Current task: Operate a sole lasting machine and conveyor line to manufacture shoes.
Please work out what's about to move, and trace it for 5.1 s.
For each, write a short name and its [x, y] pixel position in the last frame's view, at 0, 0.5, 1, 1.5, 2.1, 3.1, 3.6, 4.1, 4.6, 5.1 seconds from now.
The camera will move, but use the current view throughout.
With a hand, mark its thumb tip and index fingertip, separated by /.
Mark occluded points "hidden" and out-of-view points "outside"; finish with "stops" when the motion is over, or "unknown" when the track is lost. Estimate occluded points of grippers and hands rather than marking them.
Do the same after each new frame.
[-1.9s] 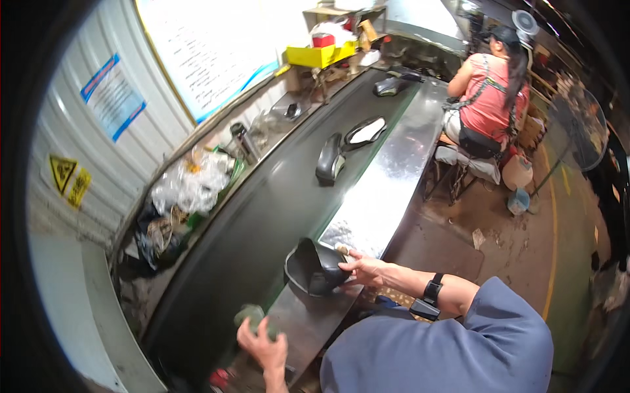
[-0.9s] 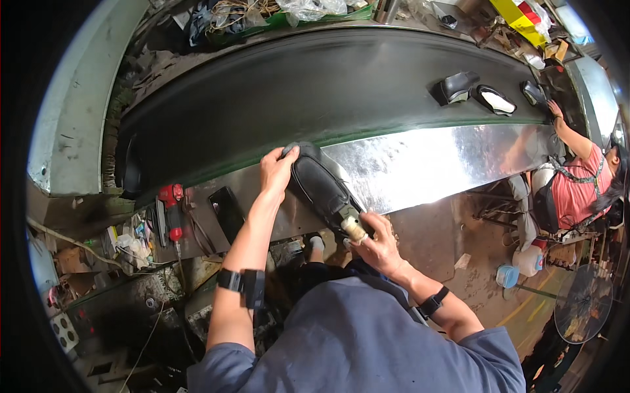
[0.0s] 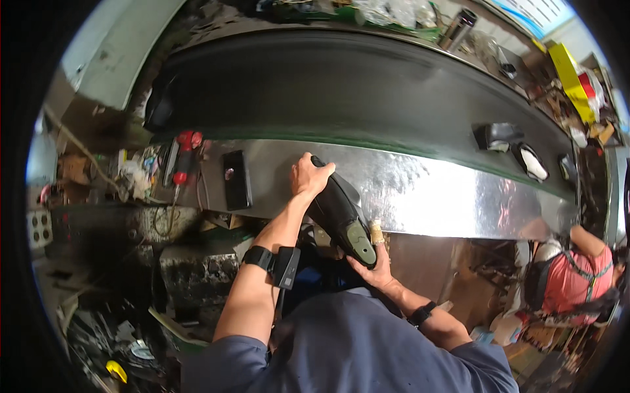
black leather loafer upper: [337, 204] [253, 277] [173, 369] [153, 353] [150, 345] stops
green shoe last: [359, 241] [292, 322] outside [176, 381] [171, 371] stops
left hand: [331, 166]/[313, 163] [211, 243]/[206, 248] [157, 382]/[156, 374] [166, 370]/[166, 361] [166, 362]/[165, 355] [167, 356]/[164, 346] stops
right hand: [352, 261]/[373, 227] [265, 256]/[271, 237] [175, 357]/[176, 354] [156, 346]/[154, 331] [153, 338]/[153, 326] [151, 334]/[154, 321] [152, 333]/[151, 324] stops

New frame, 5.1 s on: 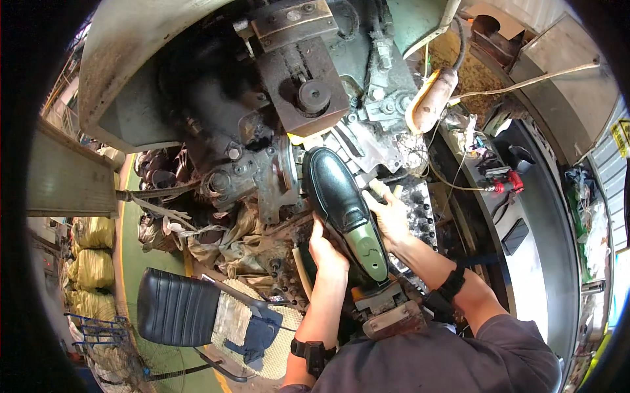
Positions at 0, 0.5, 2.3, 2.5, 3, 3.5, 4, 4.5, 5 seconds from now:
left hand: [314, 214]/[328, 205] [299, 230]/[302, 224] [297, 306]/[282, 298] [297, 306]/[282, 298] unknown
right hand: [365, 193]/[367, 182] [402, 202]/[402, 186] [503, 287]/[517, 279] [503, 288]/[517, 278] [503, 288]/[519, 274] [504, 287]/[519, 276] [503, 283]/[516, 266] [494, 270]/[502, 255] [369, 191]/[355, 193]

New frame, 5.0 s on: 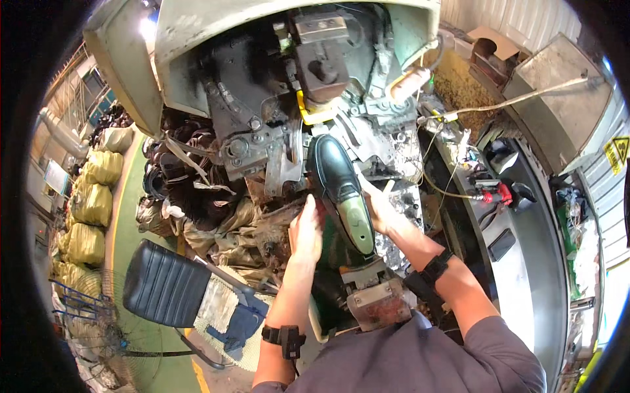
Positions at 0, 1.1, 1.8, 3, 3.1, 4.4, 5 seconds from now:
black shoe on a last: hidden hidden hidden [342, 311] [310, 324] hidden hidden
left hand: [313, 199]/[320, 196] [316, 197]/[327, 192] [313, 199]/[319, 205] [337, 309]/[329, 291] [301, 302]/[290, 295] [471, 292]/[468, 286] [442, 321]/[433, 312]
right hand: [364, 177]/[352, 179] [360, 184]/[361, 179] [358, 184]/[362, 180] [391, 193]/[389, 181] [392, 219]/[390, 198] [544, 356]/[540, 353] [511, 304]/[517, 294]

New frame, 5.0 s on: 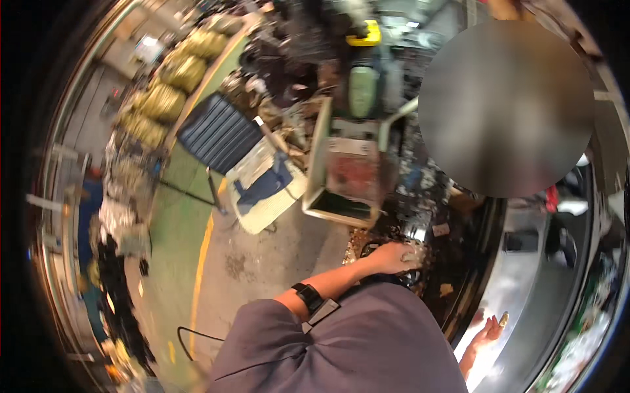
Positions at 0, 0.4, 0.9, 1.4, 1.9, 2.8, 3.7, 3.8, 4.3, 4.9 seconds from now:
black leather loafer upper: [363, 61] hidden hidden hidden hidden [347, 188] outside outside outside outside
green shoe last: [362, 90] [362, 90] [362, 90] [362, 90] [369, 131] [381, 233] outside outside outside outside
black leather loafer upper: [561, 243] [561, 243] [561, 243] [561, 243] [561, 243] [561, 243] [561, 243] [561, 243] [551, 277] [492, 368]
left hand: [415, 266]/[415, 253] [316, 278]/[316, 279] [336, 249]/[338, 249] [321, 276]/[324, 277] [318, 262]/[320, 263] [319, 148]/[333, 149] [432, 232]/[433, 230] [430, 230]/[430, 228] [430, 246]/[431, 237] [543, 251]/[550, 242]
right hand: [493, 323]/[505, 319] [504, 284]/[513, 275] [516, 242]/[520, 235] [409, 96]/[432, 80] [382, 94]/[416, 68] [378, 269]/[387, 208] outside outside [536, 287]/[533, 302] [462, 380]/[463, 381]

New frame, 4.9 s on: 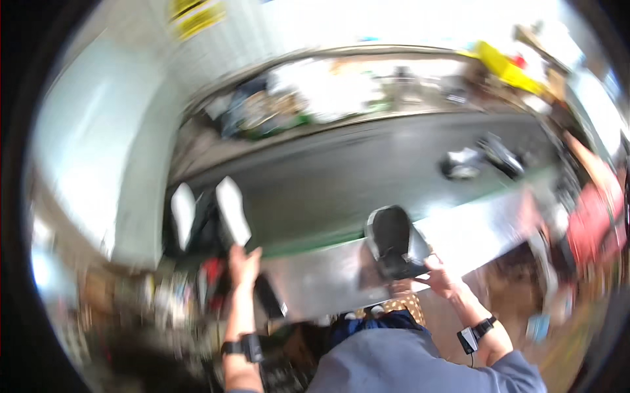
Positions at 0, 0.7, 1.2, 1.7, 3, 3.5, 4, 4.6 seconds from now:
black leather loafer upper: [396, 242] [428, 260] [409, 276] [370, 274] hidden outside hidden outside
green shoe last: [232, 211] [296, 239] [344, 276] [369, 288] hidden outside outside outside
left hand: [257, 252]/[246, 243] [289, 269]/[295, 250] [366, 286]/[370, 287] [318, 240]/[320, 239] [304, 272]/[296, 272] outside outside outside
right hand: [424, 262]/[424, 244] [441, 266]/[428, 259] [435, 271]/[426, 264] [379, 313]/[375, 294] [368, 306]/[363, 270] outside outside outside

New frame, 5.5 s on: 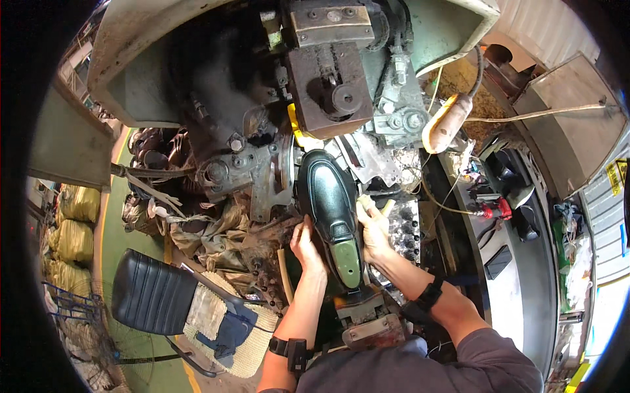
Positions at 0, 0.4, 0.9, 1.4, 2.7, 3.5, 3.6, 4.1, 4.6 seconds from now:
left hand: [306, 217]/[314, 220] [307, 220]/[314, 216] [262, 254]/[250, 246] [232, 299]/[226, 297] [526, 283]/[524, 280] [509, 289]/[508, 284] [507, 293]/[506, 287] [514, 278]/[511, 272] [486, 254]/[481, 248]
right hand: [359, 202]/[356, 194] [360, 201]/[358, 202] [419, 219]/[414, 210] [481, 311]/[481, 310] [541, 328]/[525, 313] [527, 304]/[520, 297] [524, 301]/[517, 295] [530, 304]/[515, 289] [494, 340]/[501, 338]

